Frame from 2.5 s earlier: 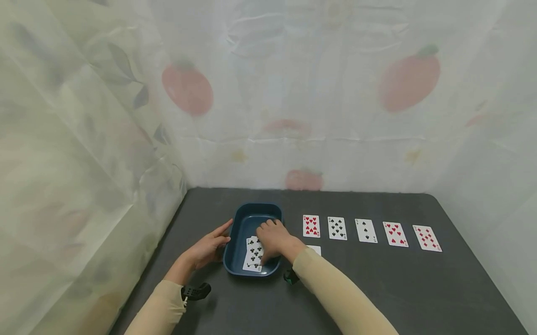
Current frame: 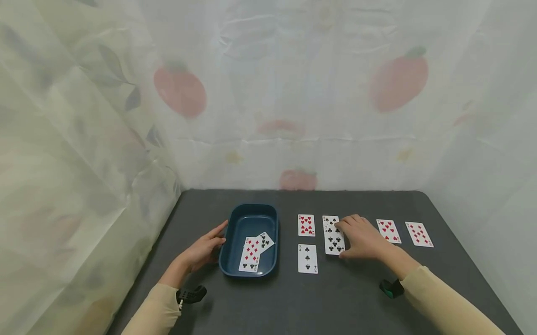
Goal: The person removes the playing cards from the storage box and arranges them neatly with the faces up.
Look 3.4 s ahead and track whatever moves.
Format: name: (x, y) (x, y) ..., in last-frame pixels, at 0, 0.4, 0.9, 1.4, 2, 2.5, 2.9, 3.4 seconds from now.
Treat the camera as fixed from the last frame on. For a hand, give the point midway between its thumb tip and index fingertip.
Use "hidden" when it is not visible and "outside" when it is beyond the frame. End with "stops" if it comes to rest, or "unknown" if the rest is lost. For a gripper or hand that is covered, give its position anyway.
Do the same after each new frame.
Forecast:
seven of clubs playing card: hidden (338, 252) (337, 261) stops

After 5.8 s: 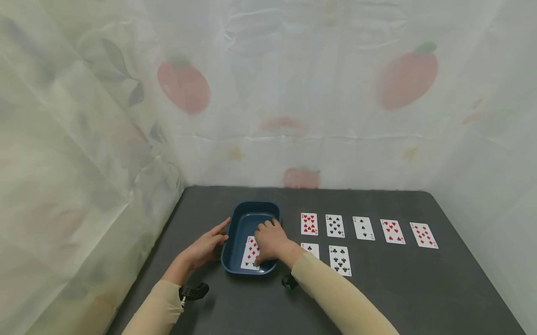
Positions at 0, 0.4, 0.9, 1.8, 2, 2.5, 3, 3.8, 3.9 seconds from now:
red diamonds playing card: (252, 251) (251, 253) (250, 256) (249, 260) (248, 259) (248, 255) (249, 257) (254, 244) (263, 236)
right hand: (250, 252) (249, 252) (247, 255) (244, 261) (245, 261) (245, 257) (247, 257) (252, 244) (258, 237)

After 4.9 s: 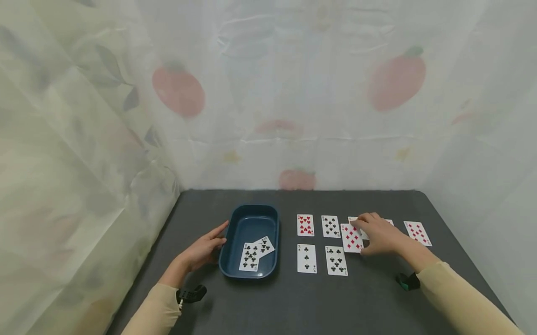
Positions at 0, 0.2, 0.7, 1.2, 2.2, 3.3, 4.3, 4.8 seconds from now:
red diamonds playing card: hidden (359, 247) (367, 258) (367, 262) stops

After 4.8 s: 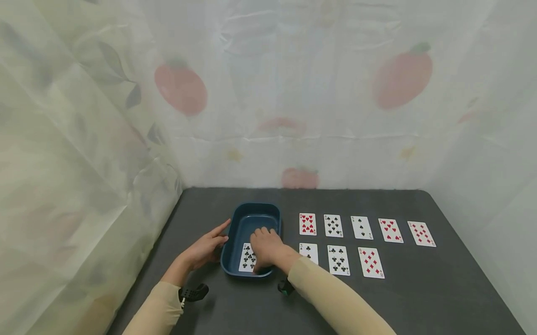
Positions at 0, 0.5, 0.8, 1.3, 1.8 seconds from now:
nine of clubs playing card: (248, 258) (247, 259) (245, 261) (245, 261) (260, 243)
right hand: (247, 260) (246, 261) (242, 262) (245, 265) (255, 243)

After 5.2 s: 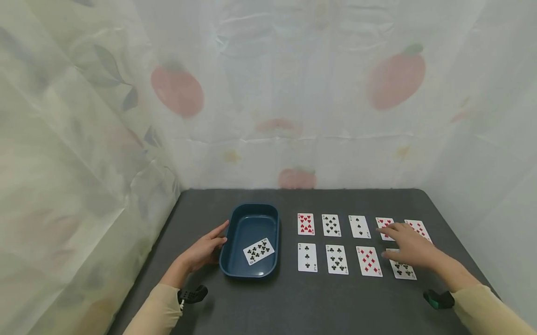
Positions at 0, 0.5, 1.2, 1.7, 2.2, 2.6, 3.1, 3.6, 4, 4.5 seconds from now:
right hand: (374, 244) (305, 227) (252, 252) (247, 259) (246, 255) (247, 256) (248, 254) (253, 254) (254, 253) (252, 260)

